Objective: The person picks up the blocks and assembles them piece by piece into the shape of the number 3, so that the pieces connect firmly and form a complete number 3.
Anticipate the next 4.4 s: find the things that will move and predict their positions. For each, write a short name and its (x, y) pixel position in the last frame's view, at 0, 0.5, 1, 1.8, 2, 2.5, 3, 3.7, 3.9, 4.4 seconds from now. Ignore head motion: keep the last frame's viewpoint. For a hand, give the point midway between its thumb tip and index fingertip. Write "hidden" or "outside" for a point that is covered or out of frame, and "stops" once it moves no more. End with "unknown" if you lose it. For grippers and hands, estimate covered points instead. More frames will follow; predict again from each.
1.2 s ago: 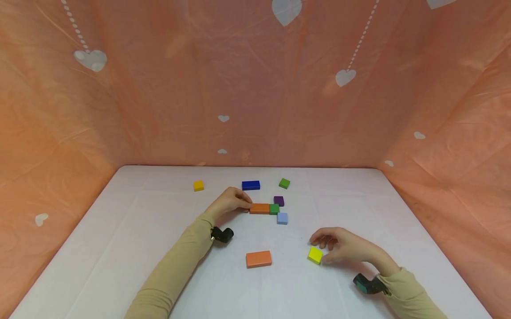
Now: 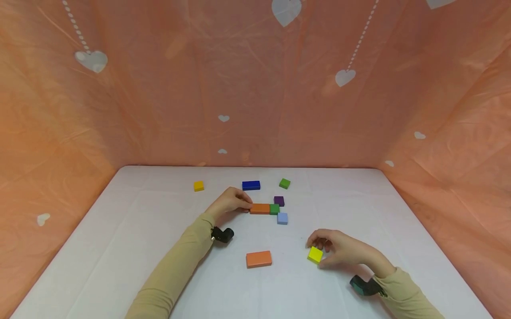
bright yellow square block: (315, 254) (315, 254) (314, 253) (301, 241) (295, 238) (288, 235) (285, 234) stops
right hand: (310, 256) (310, 257) (310, 255) (297, 244) (291, 240) (283, 237) (280, 236) stops

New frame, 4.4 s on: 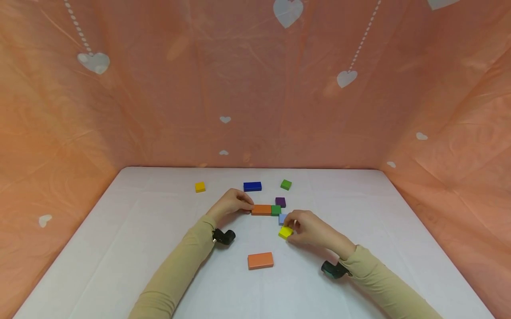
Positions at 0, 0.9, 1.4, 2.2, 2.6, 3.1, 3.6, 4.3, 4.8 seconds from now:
right hand: (284, 234) (284, 234) (284, 234) (284, 232) (285, 227) (274, 231) (260, 242) (252, 256) (251, 260)

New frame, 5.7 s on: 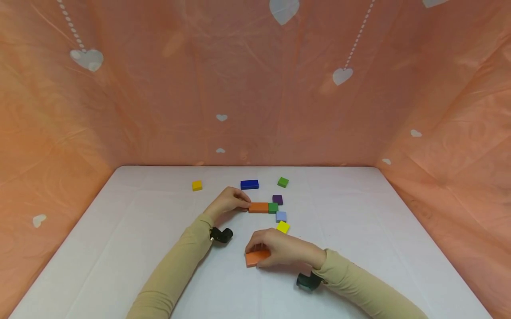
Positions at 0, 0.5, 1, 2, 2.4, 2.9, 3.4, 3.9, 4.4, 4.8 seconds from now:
orange rectangular block: (258, 258) (262, 249) (267, 243) (270, 240) stops
right hand: (248, 261) (252, 252) (257, 247) (261, 242) (261, 241) (260, 242) (263, 239) stops

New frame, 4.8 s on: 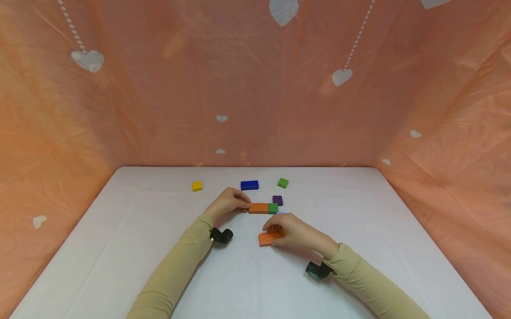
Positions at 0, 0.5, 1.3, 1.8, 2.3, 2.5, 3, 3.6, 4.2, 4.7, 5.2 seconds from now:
left hand: (247, 205) (248, 206) (248, 205) (247, 205) (247, 204) (246, 202) (227, 198) (206, 219) (203, 236) (202, 239) (201, 241)

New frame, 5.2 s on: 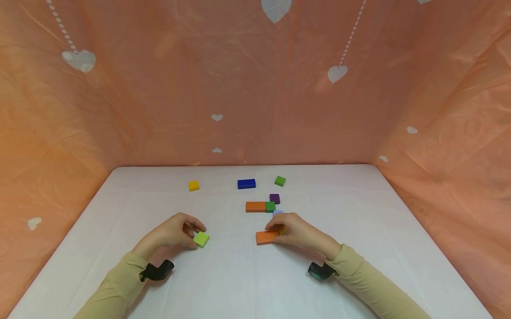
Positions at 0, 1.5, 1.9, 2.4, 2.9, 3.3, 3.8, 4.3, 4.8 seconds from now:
lime green square block: (201, 238) (233, 236) (244, 236) (247, 237) stops
left hand: (198, 240) (229, 238) (241, 238) (245, 237) (245, 237) (245, 237) (246, 236) (244, 231) (243, 231)

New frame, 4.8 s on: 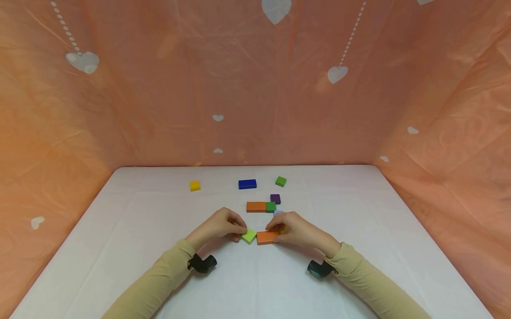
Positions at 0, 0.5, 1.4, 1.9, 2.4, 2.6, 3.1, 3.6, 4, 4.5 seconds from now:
right hand: (266, 237) (266, 237) (266, 235) (273, 199) (281, 178) (284, 176) (283, 178) (281, 179) stops

